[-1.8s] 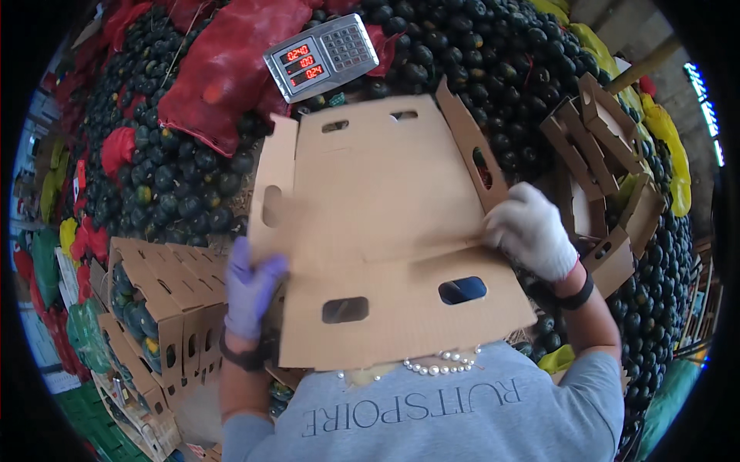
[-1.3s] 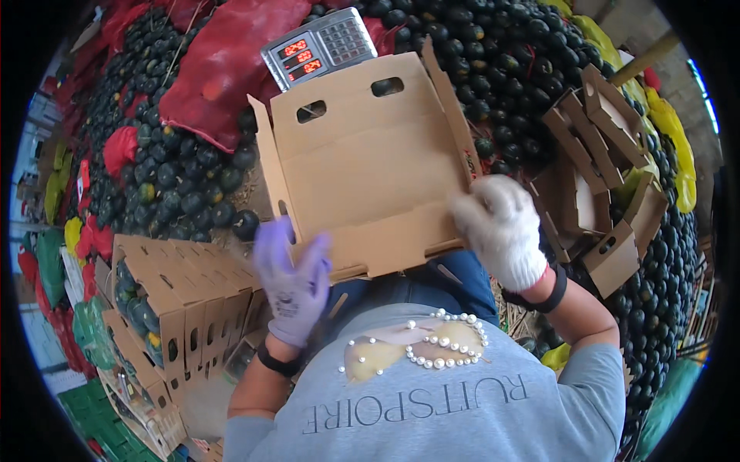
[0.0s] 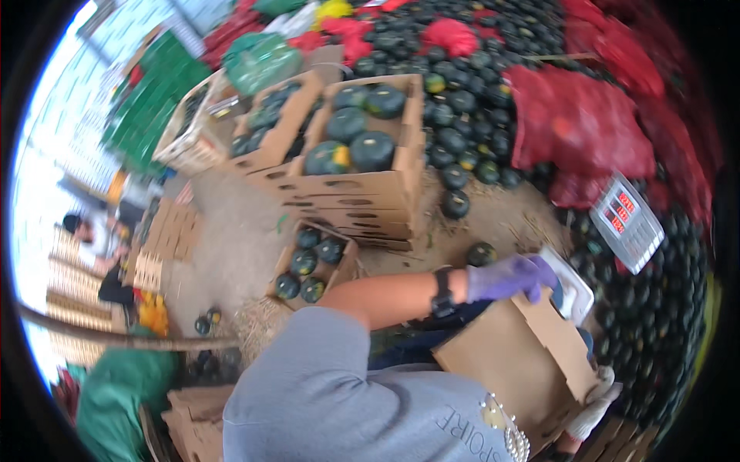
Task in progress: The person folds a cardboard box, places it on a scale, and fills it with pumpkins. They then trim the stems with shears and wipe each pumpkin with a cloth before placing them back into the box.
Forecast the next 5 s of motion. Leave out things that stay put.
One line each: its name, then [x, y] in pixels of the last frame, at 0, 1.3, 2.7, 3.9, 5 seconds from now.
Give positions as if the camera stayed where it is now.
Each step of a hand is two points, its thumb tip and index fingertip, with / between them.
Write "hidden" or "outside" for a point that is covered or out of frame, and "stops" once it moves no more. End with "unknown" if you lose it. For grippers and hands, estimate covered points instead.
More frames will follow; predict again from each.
cardboard tray box: [520, 364] [555, 182] [504, 305] [534, 303] [534, 303]
olive cloth rag: hidden [541, 323] [621, 385] [604, 399] [604, 399]
dark green pumpkin: hidden hidden hidden [593, 331] [570, 336]
left hand: [545, 288]/[539, 297] [495, 146]/[470, 148] [524, 263]/[536, 253] [551, 326]/[573, 307] [557, 344]/[568, 320]
right hand: [600, 381]/[600, 368] [623, 415]/[630, 408] [602, 394]/[609, 392] [581, 334]/[592, 323] [606, 332]/[612, 330]

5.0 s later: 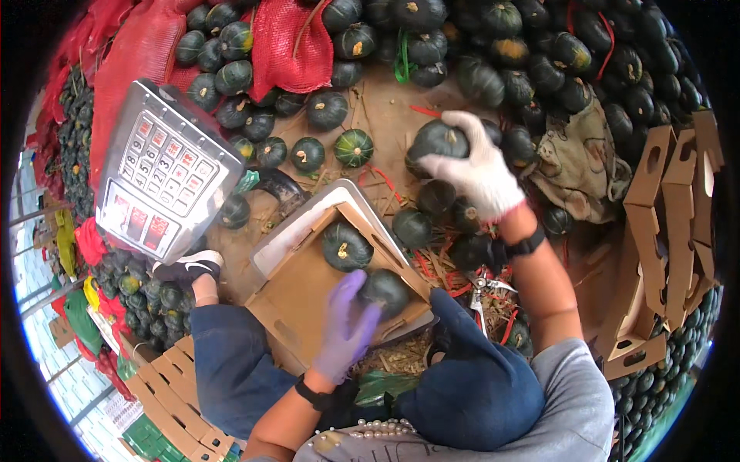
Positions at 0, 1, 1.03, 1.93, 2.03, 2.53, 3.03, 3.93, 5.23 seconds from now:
metal pruning shears: [483, 295] [483, 295] [483, 295] [483, 295] [483, 292] [480, 282] [478, 273] [448, 296] [460, 305]
dark green pumpkin: [439, 148] [317, 271] stops
dark green pumpkin: hidden [472, 135] [469, 134] [331, 329] [325, 333] stops
dark green pumpkin: [412, 228] [412, 228] [412, 228] [417, 220] [446, 217] [443, 333] [400, 323] [405, 277] [296, 306]
left hand: [388, 318]/[362, 271] [353, 328]/[341, 287] [366, 327]/[342, 291] [330, 331]/[318, 303] [319, 332]/[303, 306] [461, 353]/[438, 300] [349, 304]/[414, 295] [384, 279]/[406, 248] [415, 349]/[411, 326]
right hand: [433, 169]/[445, 127] [461, 150]/[466, 116] [459, 149]/[466, 115] [411, 231]/[407, 211] [437, 217]/[439, 191] [476, 296]/[436, 310] [480, 289]/[489, 262] [454, 315]/[451, 287] [492, 306]/[483, 278]

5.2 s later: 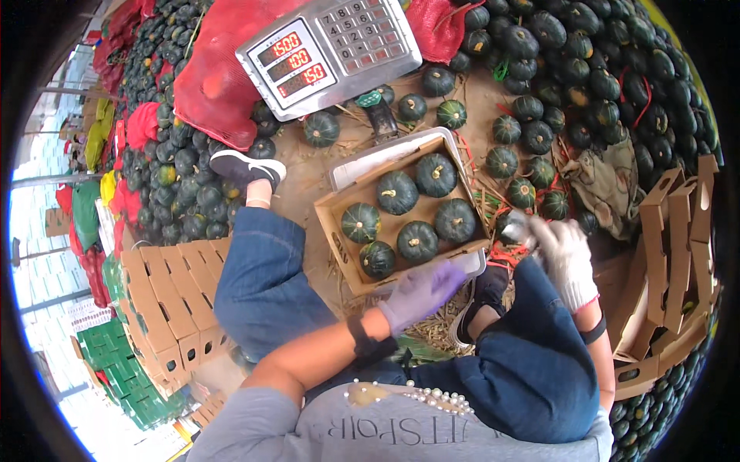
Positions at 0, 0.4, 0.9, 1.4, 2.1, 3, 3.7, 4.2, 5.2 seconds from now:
metal pruning shears: [518, 231] [483, 236] [467, 250] [450, 180] [450, 207] [402, 211] [427, 243] [449, 252] [508, 227]
dark green pumpkin: [377, 259] [377, 259] [377, 259] [377, 259] [377, 259] [377, 259] [377, 259] [377, 259] [391, 251]
left hand: [463, 281]/[459, 265] [458, 250]/[457, 213] [432, 248]/[447, 228] [428, 193]/[431, 159] [401, 193]/[398, 176] [386, 205]/[392, 179] [409, 249]/[411, 222] [390, 232]/[390, 221] [356, 222]/[400, 219]
right hand: [535, 252]/[534, 221] [500, 237]/[488, 219] [480, 282]/[458, 249] [473, 187]/[459, 169] [472, 233]/[451, 199] [415, 231]/[403, 201] [454, 259]/[436, 228] [463, 274]/[449, 227] [505, 239]/[508, 211]

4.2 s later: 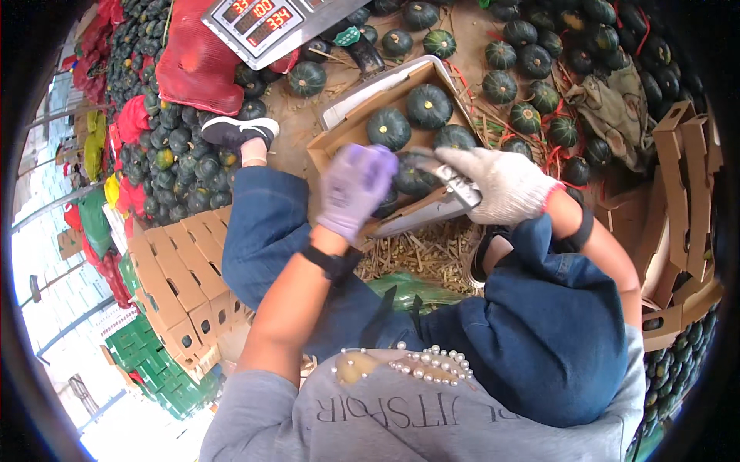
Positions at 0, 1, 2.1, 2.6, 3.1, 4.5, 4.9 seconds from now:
cardboard tray box: [703, 173] [703, 173] hidden [430, 220] [375, 136] [378, 151] [378, 151]
metal pruning shears: [449, 179] [511, 151] [520, 182] stops
dark green pumpkin: [383, 201] [385, 185] [369, 198] hidden hidden hidden hidden
dark green pumpkin: hidden hidden [536, 52] [536, 52] [511, 49] [437, 143] [437, 143]
dark green pumpkin: hidden hidden hidden hidden hidden outside [454, 14]
left hand: [385, 168]/[383, 156] [344, 159]/[391, 151] [357, 174]/[344, 141] [336, 321]/[350, 199] [398, 213]/[375, 164] [308, 110]/[318, 100] [356, 134]/[335, 109]
right hand: [467, 203]/[446, 153] [511, 165]/[510, 135] unknown

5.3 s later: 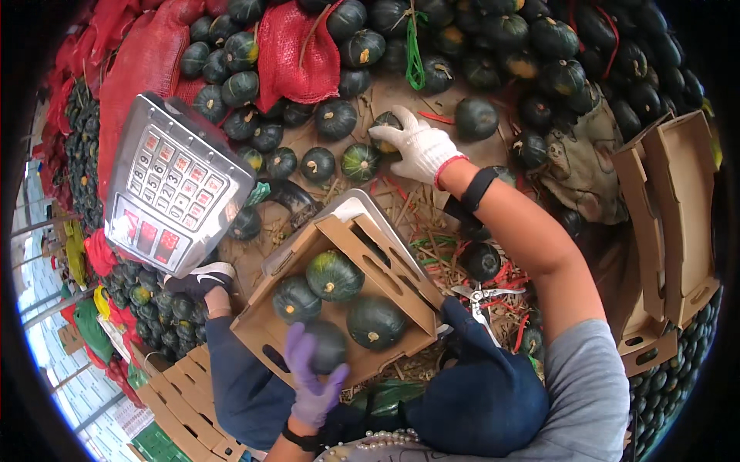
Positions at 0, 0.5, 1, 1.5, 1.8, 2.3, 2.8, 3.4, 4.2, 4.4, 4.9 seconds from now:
metal pruning shears: [481, 303] [479, 297] [478, 293] [477, 289] [542, 281] [450, 360] [475, 299] [477, 310] [482, 281] [485, 281] [470, 290]
dark green pumpkin: [323, 346] [329, 349] [336, 352] [342, 355] stops
dark green pumpkin: [388, 132] [326, 302] [301, 371] [433, 378] [391, 335] [380, 305] [308, 367] [315, 366] stops
dark green pumpkin: [475, 118] [475, 118] [475, 118] [475, 118] [475, 118] [475, 118] [475, 118] [470, 101] [283, 316] [277, 336] [277, 336]
left hand: [346, 372]/[320, 334] [281, 381]/[274, 309] [253, 342]/[301, 308] [388, 361]/[450, 330] [322, 325]/[383, 290] [324, 300]/[360, 265] [321, 368]/[298, 342] [311, 372]/[289, 343] [265, 325]/[262, 307] [265, 361]/[254, 337] [356, 356]/[325, 329]
right hand: [396, 161]/[380, 131] [359, 342]/[321, 276] [471, 266]/[482, 252] [484, 290]/[484, 266] [508, 289]/[515, 251] [446, 338]/[434, 295] [478, 289]/[471, 263] [451, 113]/[462, 82] [488, 304]/[490, 285] [486, 298]/[488, 278] [497, 298]/[498, 275]

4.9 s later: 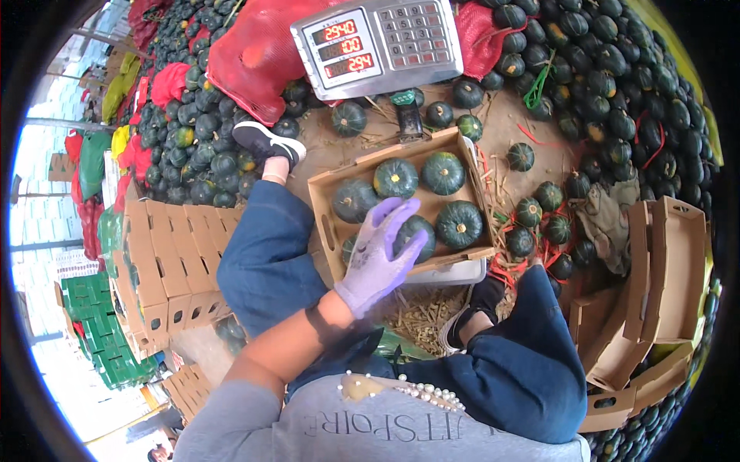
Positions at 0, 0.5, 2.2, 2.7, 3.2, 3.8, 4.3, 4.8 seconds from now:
metal pruning shears: [503, 257] [501, 233] [475, 201] [437, 240] [432, 251] [366, 202] [535, 212] hidden
left hand: [423, 239]/[415, 202] [463, 237]/[457, 199] [403, 215]/[404, 196] [411, 255]/[410, 215] [411, 256]/[412, 221] [359, 215]/[348, 178] [241, 188]/[229, 184] [322, 221]/[293, 193]
right hand: [511, 283]/[518, 267] [521, 242]/[514, 212] [481, 218]/[469, 193] [462, 238]/[440, 220] [451, 269]/[434, 238] [387, 199]/[372, 185] [503, 247]/[508, 185] [597, 263]/[616, 244]

